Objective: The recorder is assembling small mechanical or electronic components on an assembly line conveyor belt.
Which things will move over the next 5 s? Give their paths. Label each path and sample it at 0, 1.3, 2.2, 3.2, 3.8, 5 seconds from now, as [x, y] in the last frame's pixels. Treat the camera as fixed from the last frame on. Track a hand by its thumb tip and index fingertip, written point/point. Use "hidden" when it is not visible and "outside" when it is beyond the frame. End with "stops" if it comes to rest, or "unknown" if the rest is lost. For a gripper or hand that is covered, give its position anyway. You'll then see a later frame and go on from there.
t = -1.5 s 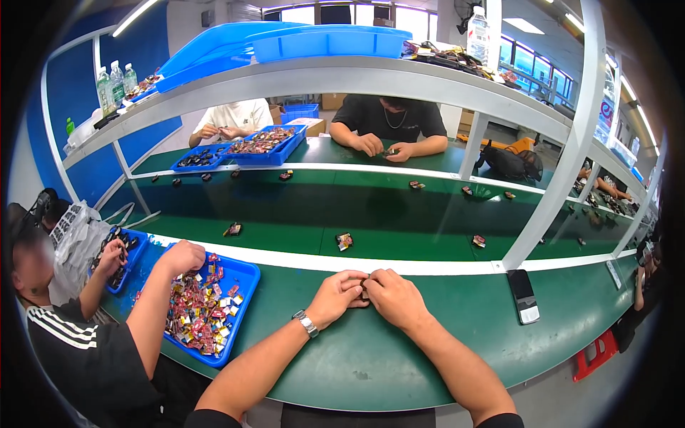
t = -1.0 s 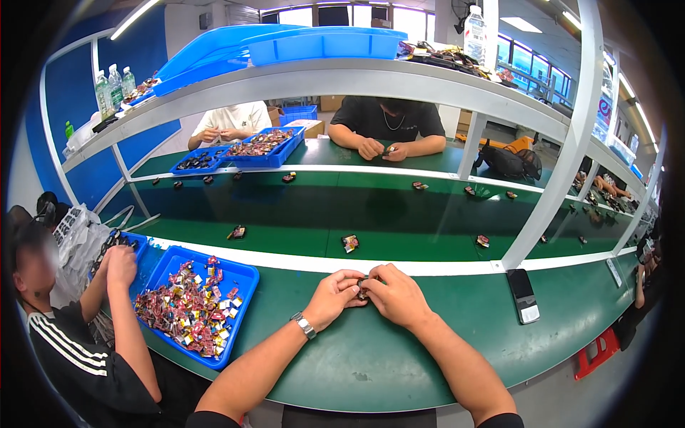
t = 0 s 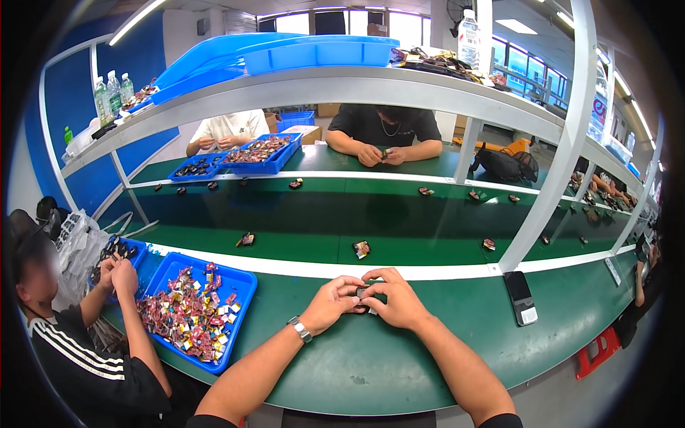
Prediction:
small black housing with red circuit board: [362, 297] [361, 289] [362, 290] [360, 295] [392, 269] [470, 242]
small black housing with red circuit board: [362, 249] [362, 249] [362, 249] [362, 249] [362, 249] [355, 301]
left hand: [357, 299]/[363, 284] [350, 290]/[351, 282] [349, 288]/[353, 280] [351, 287]/[353, 281] [348, 284]/[350, 276] [356, 290]/[367, 290]
right hand: [367, 301]/[366, 297] [357, 298]/[353, 292] [362, 293]/[362, 286] [360, 292]/[361, 285] [397, 259]/[397, 256] [371, 310]/[366, 289]

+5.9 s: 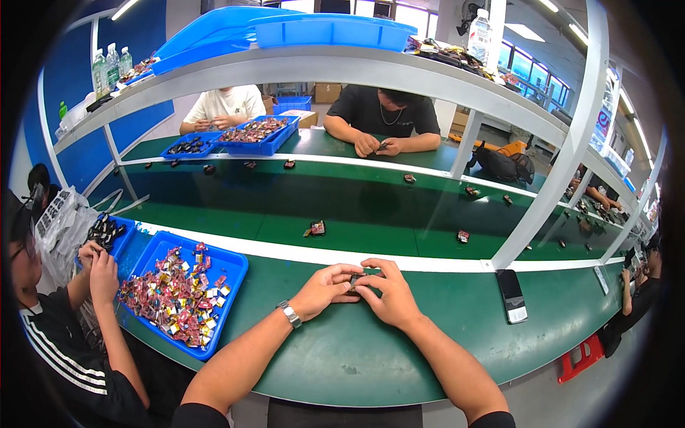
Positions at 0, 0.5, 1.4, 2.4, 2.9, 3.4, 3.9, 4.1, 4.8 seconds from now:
small black housing with red circuit board: [356, 284] [371, 284] [393, 282] [402, 274] [375, 278] [370, 278] stops

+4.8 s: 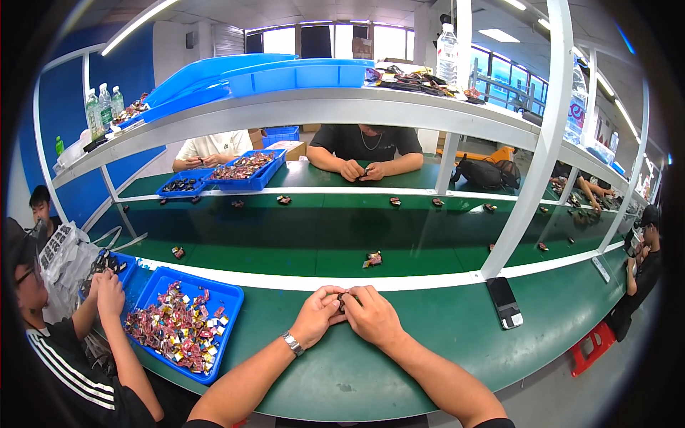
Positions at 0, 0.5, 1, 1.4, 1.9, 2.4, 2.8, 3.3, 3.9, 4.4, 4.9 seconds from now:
small black housing with red circuit board: [341, 303] [345, 301] [354, 300] [350, 297] [356, 302] [356, 302] [354, 303] [356, 305] [359, 263] [390, 259] [390, 259]
small black housing with red circuit board: [372, 259] [372, 259] [372, 259] [372, 259] [372, 259] [372, 259] [372, 259] [372, 259] [372, 259] [372, 259] [414, 256]
right hand: [351, 308]/[348, 298] [351, 307]/[350, 298] [347, 306]/[350, 295] [345, 309]/[348, 302] [350, 303]/[350, 294] [349, 305]/[348, 295] [348, 308]/[346, 298] [348, 307]/[349, 299] [373, 257]/[375, 257] [443, 261]/[456, 250] [438, 259]/[447, 248]

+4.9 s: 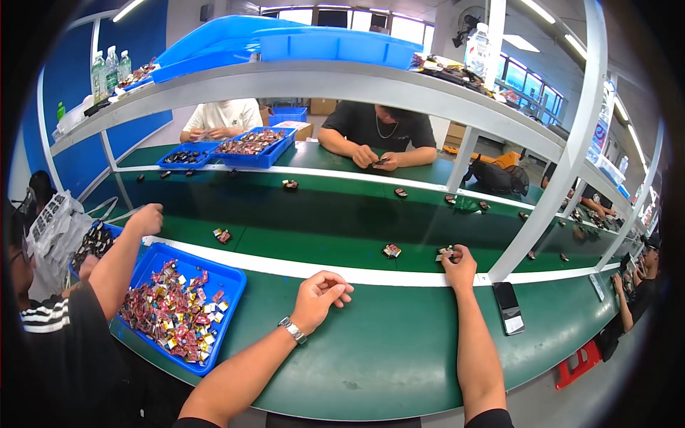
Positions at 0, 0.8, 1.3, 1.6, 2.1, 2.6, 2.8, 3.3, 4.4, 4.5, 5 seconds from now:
small black housing with red circuit board: [445, 255] [358, 307] [361, 304] [360, 303] [361, 307] [357, 305] [355, 313] [349, 309] [355, 301] stops
left hand: [340, 285]/[344, 283] [351, 301]/[357, 284] [352, 299]/[359, 285] [352, 298]/[358, 284] [354, 307]/[361, 294] [356, 308]/[364, 300] [359, 314]/[367, 309] [360, 313]/[367, 309] [368, 310]/[369, 294] stops
right hand: [445, 257]/[454, 246] [376, 309]/[369, 285] [371, 307]/[354, 291] [371, 306]/[352, 293] [407, 301]/[404, 310] [408, 295]/[405, 311] [406, 295]/[399, 311] [401, 299]/[392, 311] [381, 300]/[382, 314] stops

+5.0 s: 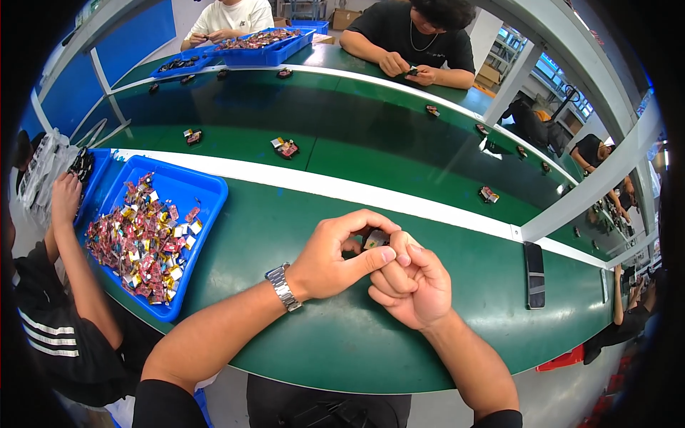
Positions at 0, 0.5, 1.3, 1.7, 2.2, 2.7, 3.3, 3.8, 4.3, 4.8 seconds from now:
small black housing with red circuit board: [374, 242] [374, 242] [380, 236] [387, 241] [397, 248] [401, 248] [404, 247] [404, 248] [407, 246] [412, 245]
left hand: [386, 253]/[394, 231] [383, 253]/[392, 234] [365, 229]/[380, 212] [367, 242]/[382, 220] [363, 234]/[376, 225] [363, 233]/[372, 222] [357, 227]/[366, 218] [355, 229]/[366, 221] [353, 227]/[360, 218] [352, 227]/[358, 217]
right hand: [414, 240]/[409, 261] [415, 244]/[413, 267] [386, 252]/[382, 232] [381, 246]/[383, 238] [379, 257]/[380, 249] [373, 250]/[378, 244] [367, 248]/[371, 241] [365, 247]/[366, 236] stops

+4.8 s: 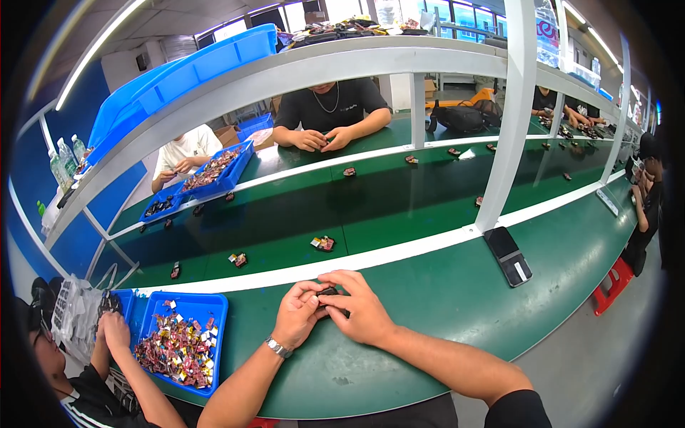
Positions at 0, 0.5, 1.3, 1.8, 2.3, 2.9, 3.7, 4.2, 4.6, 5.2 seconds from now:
small black housing with red circuit board: [326, 295] [329, 297] [328, 294] [323, 295] [323, 292] [415, 217] [377, 225] stops
left hand: [315, 296]/[319, 287] [317, 297]/[322, 288] [316, 295]/[320, 286] [323, 291]/[326, 283] [322, 291]/[324, 281] [331, 292]/[320, 264] [321, 330]/[328, 317] [315, 334]/[319, 321] [307, 317]/[315, 310] [311, 326]/[315, 324]
right hand: [329, 308]/[323, 300] [333, 305]/[328, 298] [332, 306]/[327, 296] [335, 298]/[332, 292] [332, 298]/[330, 285] [410, 225]/[417, 202] [353, 314]/[313, 321] [344, 321]/[315, 324] [341, 327]/[326, 328] [348, 336]/[332, 330]

